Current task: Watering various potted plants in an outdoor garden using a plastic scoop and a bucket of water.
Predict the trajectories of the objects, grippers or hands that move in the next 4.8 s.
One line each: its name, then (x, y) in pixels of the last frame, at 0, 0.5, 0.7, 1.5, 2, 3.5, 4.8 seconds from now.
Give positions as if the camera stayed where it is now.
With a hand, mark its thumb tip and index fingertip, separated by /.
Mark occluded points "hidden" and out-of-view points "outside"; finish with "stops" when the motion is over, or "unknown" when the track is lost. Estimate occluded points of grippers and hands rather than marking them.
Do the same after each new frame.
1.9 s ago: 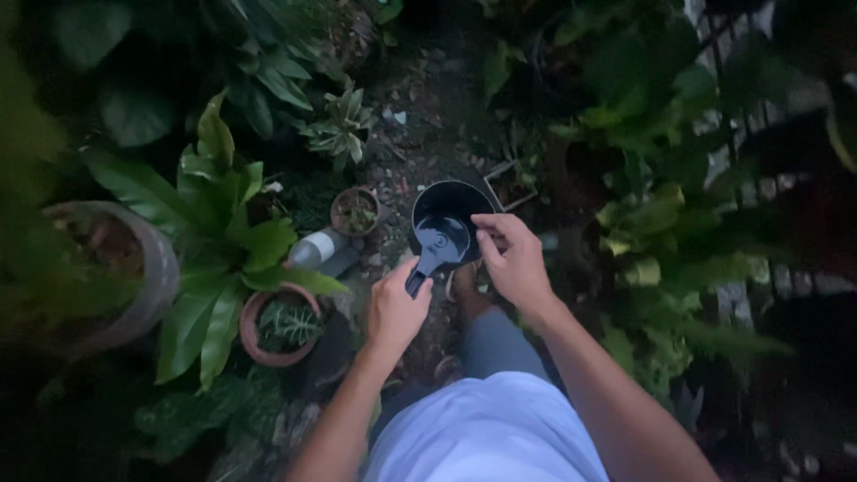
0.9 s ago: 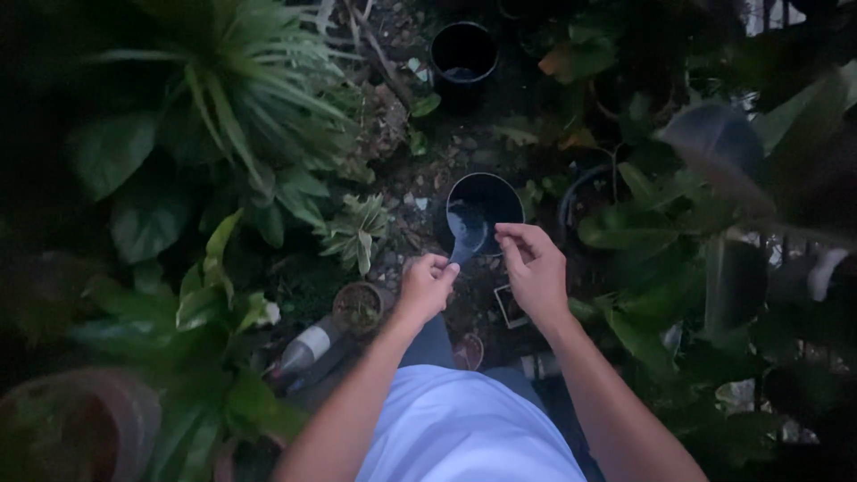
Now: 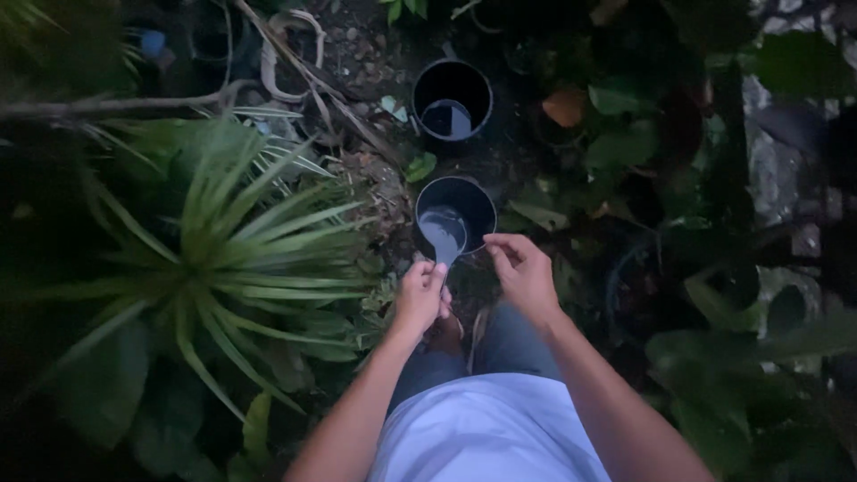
black plastic scoop with handle: (454, 220) (441, 169) (443, 150) (417, 102) (405, 91) (460, 81) (424, 85)
black bucket: (451, 102) (451, 102) (451, 102) (451, 102) (437, 91) (458, 36) (466, 68)
left hand: (443, 267)/(444, 276) (430, 218)/(431, 228) (436, 193)/(434, 202) (414, 135)/(410, 143) (402, 125)/(400, 134) (448, 109)/(448, 104) (418, 120)/(416, 128)
right hand: (493, 248)/(488, 239) (477, 168)/(471, 161) (470, 147)/(462, 142) (482, 144)/(487, 142) (458, 108)/(467, 111) (492, 31)/(498, 25) (492, 101)/(492, 102)

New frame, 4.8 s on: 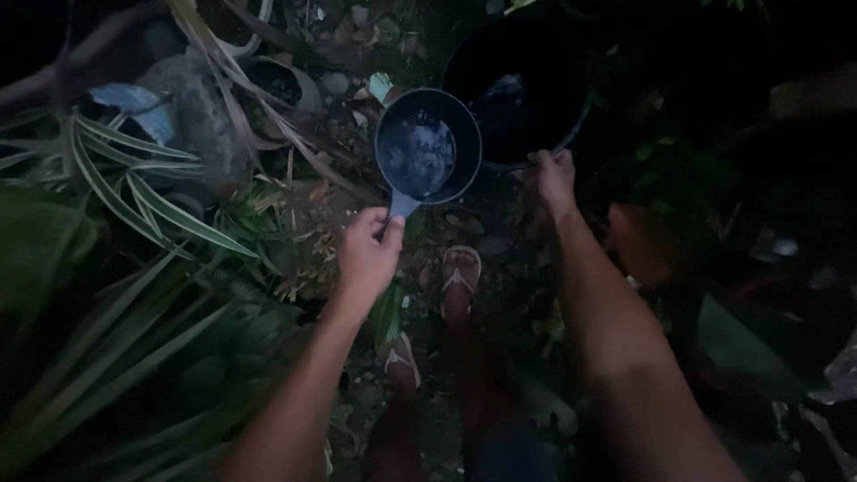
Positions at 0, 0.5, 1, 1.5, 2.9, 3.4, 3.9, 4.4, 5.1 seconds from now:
black plastic scoop with handle: (427, 149) (452, 183) (483, 328) outside outside outside outside outside outside
black bucket: (516, 91) (526, 126) (526, 126) (526, 126) hidden hidden hidden hidden hidden
left hand: (399, 218)/(395, 221) (419, 252)/(414, 254) (425, 393)/(422, 384) outside outside outside outside outside outside
right hand: (541, 149)/(541, 147) (550, 204)/(555, 190) (560, 382)/(562, 358) outside outside outside outside outside outside

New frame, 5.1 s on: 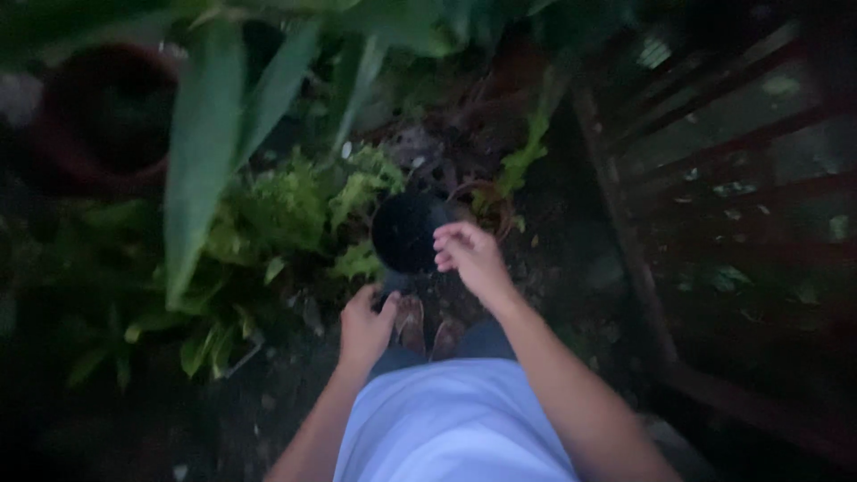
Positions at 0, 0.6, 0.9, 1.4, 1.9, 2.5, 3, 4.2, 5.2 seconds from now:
black plastic scoop with handle: (411, 236) (434, 160) (451, 174) (441, 230) (433, 231) (463, 227) (472, 225) (480, 220) (479, 216)
left hand: (394, 295)/(384, 287) (390, 198)/(386, 197) (424, 232)/(416, 228) (418, 281)/(408, 270) (416, 283)/(407, 269) (454, 274)/(443, 262) (465, 269)/(454, 261) (472, 264)/(461, 255) (470, 261)/(462, 251)
right hand: (445, 239)/(439, 235) (464, 185)/(459, 180) (504, 220)/(498, 214) (478, 297)/(470, 291) (536, 268)/(533, 258) (533, 270)/(526, 258) (534, 272)/(530, 263) (525, 285)/(521, 277) (525, 282)/(522, 275)

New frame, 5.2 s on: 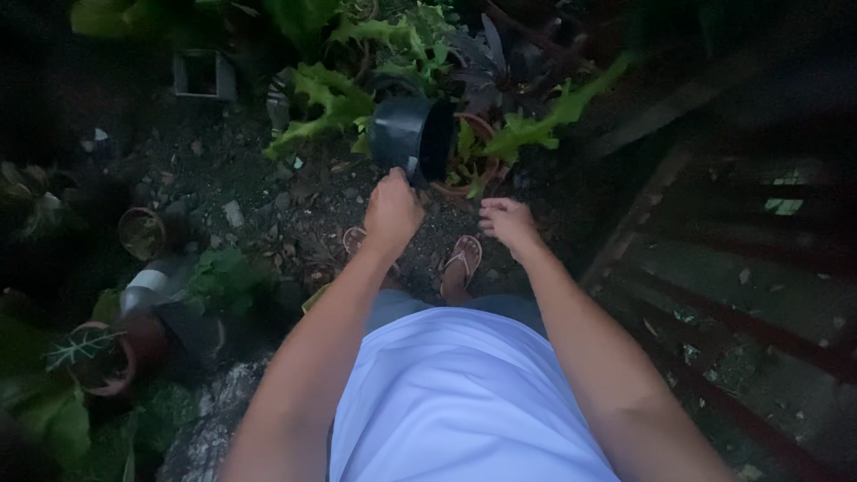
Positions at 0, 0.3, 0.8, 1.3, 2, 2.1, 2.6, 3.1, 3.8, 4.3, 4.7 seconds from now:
black plastic scoop with handle: (412, 139) (414, 137) (415, 145) (430, 184) (420, 137) (429, 128) (439, 84) (434, 60) (428, 58) stops
left hand: (412, 190)/(402, 182) (416, 193)/(404, 183) (412, 192)/(400, 184) (421, 229)/(409, 220) (420, 198)/(418, 193) (405, 201)/(404, 195) (337, 194)/(334, 187) (333, 184)/(328, 177) stops
right hand: (486, 208)/(484, 201) (485, 208)/(482, 202) (486, 208)/(481, 202) (467, 219)/(459, 222) (444, 172)/(443, 173) (448, 165)/(447, 166) (454, 127)/(472, 106) (446, 106)/(459, 81) (438, 103)/(451, 79) stops

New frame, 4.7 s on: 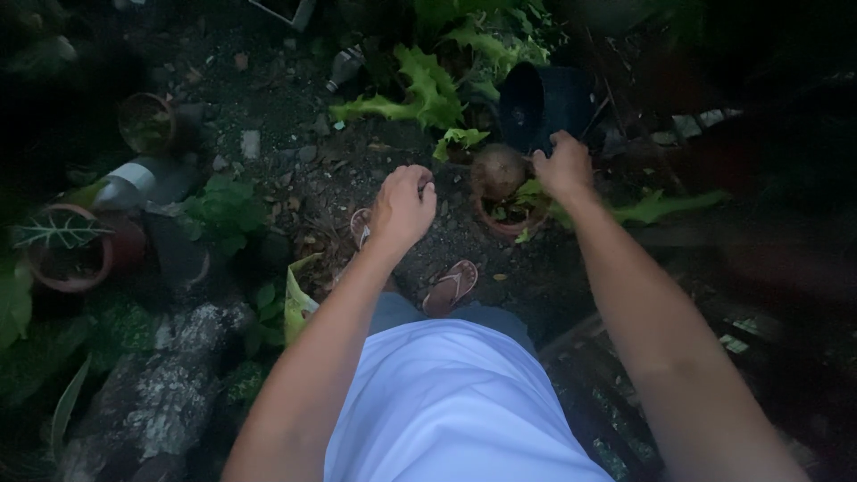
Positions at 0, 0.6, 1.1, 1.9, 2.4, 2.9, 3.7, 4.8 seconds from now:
black plastic scoop with handle: (546, 108) (546, 99) (535, 112) (468, 60) (474, 31) (496, 9) (500, 17) (491, 8)
left hand: (429, 186)/(427, 177) (430, 184)/(426, 174) (423, 178)/(419, 171) (340, 92)/(342, 89) (319, 50)/(322, 47) (328, 30)/(329, 25) (337, 33)/(337, 31) (339, 44)/(339, 41)
right hand: (539, 153)/(559, 134) (538, 147)/(559, 126) (539, 150)/(543, 146) (469, 98)/(489, 96) (466, 71)/(486, 76) (477, 56)/(499, 52) (484, 63)/(509, 57) (476, 60)/(501, 46)

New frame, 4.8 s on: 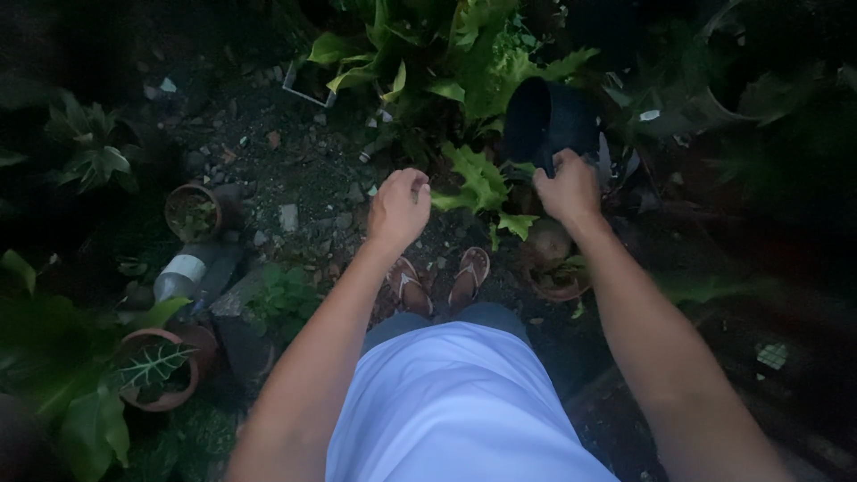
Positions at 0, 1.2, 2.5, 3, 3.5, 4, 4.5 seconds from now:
black plastic scoop with handle: (550, 125) (498, 139) (216, 171) (157, 130) (85, 44) outside outside
left hand: (425, 186)/(422, 179) (416, 200)/(416, 195) (274, 214)/(284, 217) (206, 184)/(209, 184) (125, 111)/(137, 115) (43, 35)/(60, 51) outside
right hand: (539, 172)/(559, 154) (504, 183)/(519, 176) (266, 200)/(269, 212) (211, 168)/(226, 186) (122, 35)/(125, 44) outside outside

